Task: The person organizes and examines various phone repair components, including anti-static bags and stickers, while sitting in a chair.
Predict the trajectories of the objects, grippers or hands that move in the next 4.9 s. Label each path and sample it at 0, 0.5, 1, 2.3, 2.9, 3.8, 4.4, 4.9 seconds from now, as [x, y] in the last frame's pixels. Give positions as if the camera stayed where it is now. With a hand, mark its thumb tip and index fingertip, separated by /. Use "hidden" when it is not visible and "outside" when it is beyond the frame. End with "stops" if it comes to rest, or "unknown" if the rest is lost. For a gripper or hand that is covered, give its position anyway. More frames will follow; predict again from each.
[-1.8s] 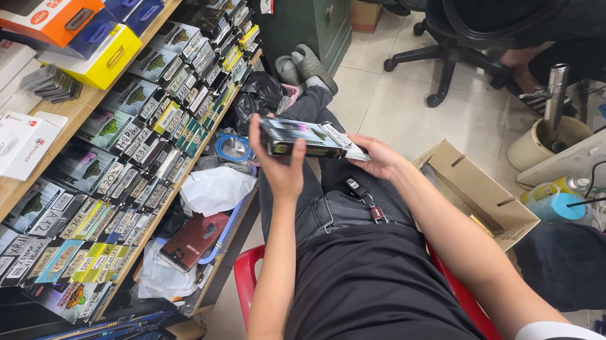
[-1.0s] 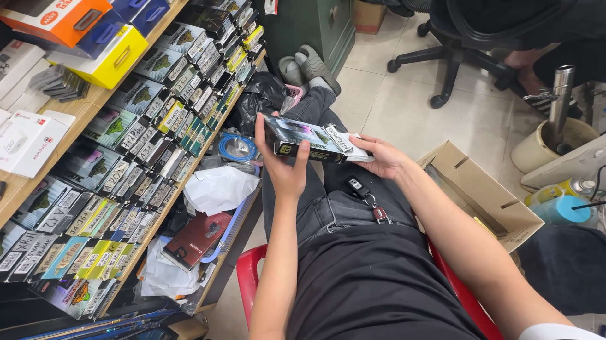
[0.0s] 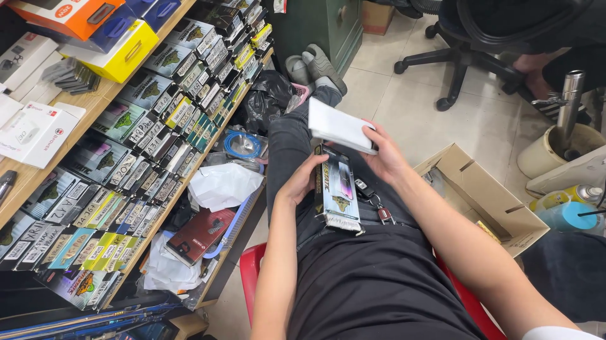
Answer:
holographic screen protector box: [338, 192] [331, 195] [317, 192] [435, 207] [440, 201] stops
stack of white sleeves: [341, 127] [301, 155] [287, 153] [279, 156] [286, 156] [321, 144] [317, 163] [316, 164]
left hand: [329, 155]/[328, 142] [319, 151]/[311, 136] [292, 141]/[290, 132] [280, 145]/[286, 140] [294, 146]/[295, 139] [294, 152]/[315, 150] [314, 161]/[313, 148] [313, 156]/[321, 148]
right hand: [364, 127]/[362, 120] [336, 141]/[329, 134] [317, 178]/[313, 166] [440, 211]/[452, 216] [332, 143]/[331, 138] [345, 139]/[344, 130] [340, 134]/[330, 117] [328, 154]/[327, 119]

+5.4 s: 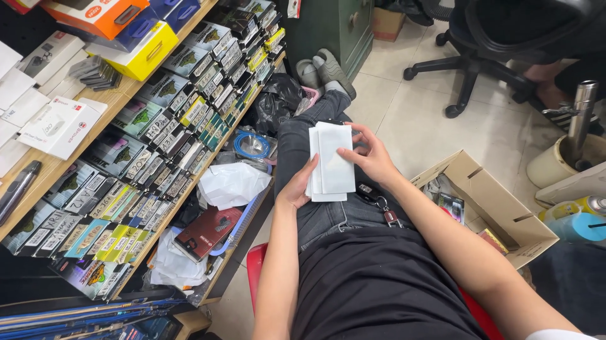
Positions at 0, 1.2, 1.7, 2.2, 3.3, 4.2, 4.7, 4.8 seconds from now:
single white sleeve: [336, 159] [345, 160] [362, 138] [340, 156] [339, 163] [340, 161] stops
black screen protector with gold logo: hidden hidden hidden hidden hidden [360, 132] [395, 117] [386, 120]
left hand: [317, 157]/[325, 149] [332, 163]/[331, 152] [320, 155]/[310, 142] [334, 158]/[336, 156] [339, 167]/[337, 161] [340, 161]/[339, 160] [333, 157]/[333, 153] [333, 158]/[333, 154]
right hand: [339, 152]/[346, 124] [347, 149]/[352, 132] [372, 128]/[382, 111] [346, 147]/[357, 131] [354, 140]/[350, 143] [355, 135]/[355, 142] [409, 109]/[404, 120] [398, 108]/[396, 119]

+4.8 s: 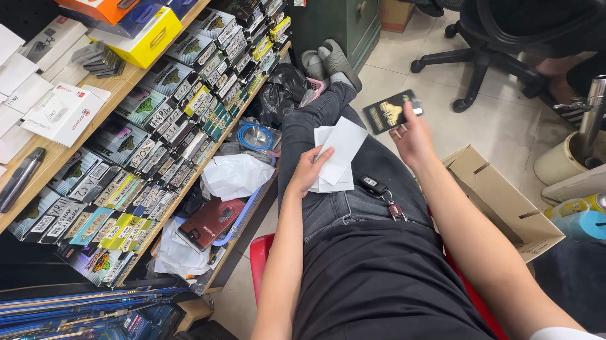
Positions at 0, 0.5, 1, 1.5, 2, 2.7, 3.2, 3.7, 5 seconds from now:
single white sleeve: [341, 150] [341, 163] [331, 160] [338, 162] [336, 163] [336, 163] [330, 159] [332, 160] [336, 166]
black screen protector with gold logo: [392, 111] [355, 133] [342, 123] [353, 134] [351, 132] [350, 130] [341, 124] [342, 126] [352, 130]
left hand: [337, 149]/[337, 145] [338, 149]/[338, 147] [324, 142]/[327, 141] [338, 148]/[339, 148] [335, 148]/[337, 147] [334, 147]/[336, 145] [319, 143]/[322, 142] [324, 143]/[326, 143] [329, 148]/[331, 146]
right hand: [405, 99]/[402, 111] [365, 123]/[380, 100] [334, 152]/[321, 142] [358, 128]/[359, 104] [349, 134]/[344, 115] [348, 138]/[340, 124] [337, 151]/[324, 139] [357, 128]/[352, 111] [336, 157]/[325, 143]

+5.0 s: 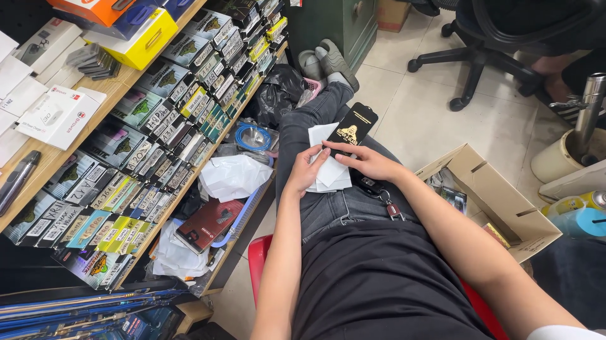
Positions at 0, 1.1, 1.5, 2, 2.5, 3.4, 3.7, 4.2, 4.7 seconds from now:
black screen protector with gold logo: [350, 130] [337, 122] [346, 130] [349, 131] [346, 130] [339, 125] [338, 123] [348, 132] [349, 132]
right hand: [334, 157]/[323, 144] [341, 147]/[330, 144] [359, 126]/[364, 103] [344, 140]/[333, 132] [344, 141]/[337, 121] [343, 145]/[334, 132] [337, 161]/[325, 153] [357, 128]/[365, 100] [342, 146]/[333, 133]

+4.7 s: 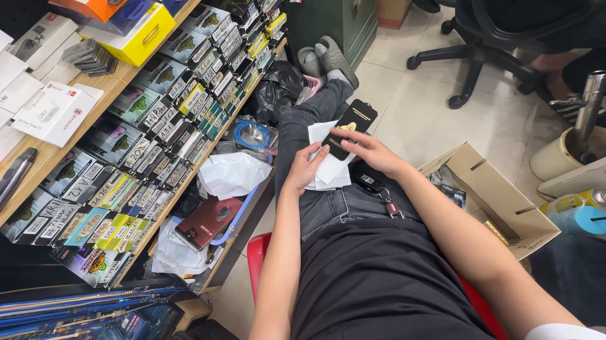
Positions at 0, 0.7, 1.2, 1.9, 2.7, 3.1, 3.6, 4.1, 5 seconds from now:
stack of white sleeves: [328, 163] [328, 164] [325, 162] [321, 159] [326, 163] [327, 162] [324, 159] [321, 152] [320, 149]
black screen protector with gold logo: [348, 129] [351, 129] [344, 128] [339, 121] [349, 128] [348, 128] [354, 120] [345, 129] [360, 113]
left hand: [328, 145]/[329, 145] [331, 144]/[334, 145] [330, 142]/[331, 142] [321, 140]/[325, 140] [328, 144]/[331, 142] [333, 145]/[332, 144] [311, 135]/[330, 138] [326, 141]/[335, 144] [327, 144]/[329, 149]
right hand: [342, 143]/[333, 130] [337, 152]/[327, 139] [343, 137]/[340, 114] [342, 146]/[332, 142] [336, 149]/[324, 143] [359, 123]/[373, 97] [360, 122]/[360, 120] [354, 128]/[356, 130] [368, 116]/[369, 114]

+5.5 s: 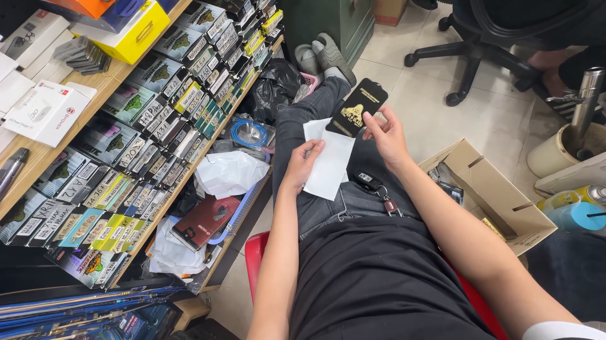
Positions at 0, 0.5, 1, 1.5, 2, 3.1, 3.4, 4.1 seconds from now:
stack of white sleeves: [318, 147] [318, 148] [317, 148] [320, 144] [323, 153] [326, 155] [325, 155] [330, 153]
single white sleeve: [329, 165] [329, 167] [329, 166] [327, 164] [451, 115] [459, 193] stops
black screen protector with gold logo: [357, 109] [345, 124] [342, 128] hidden hidden hidden hidden hidden
left hand: [324, 143]/[326, 148] [326, 143]/[330, 147] [326, 142]/[330, 146] [321, 138]/[327, 144] [313, 138]/[326, 149] [318, 142]/[331, 153] [320, 151]/[329, 144] [328, 150]/[324, 131]
right hand: [366, 114]/[368, 111] [354, 125]/[358, 111] [351, 130]/[352, 114] [340, 146]/[338, 135] [479, 122]/[484, 109] [447, 201]/[448, 200] [410, 126]/[406, 125] [346, 132]/[346, 121]

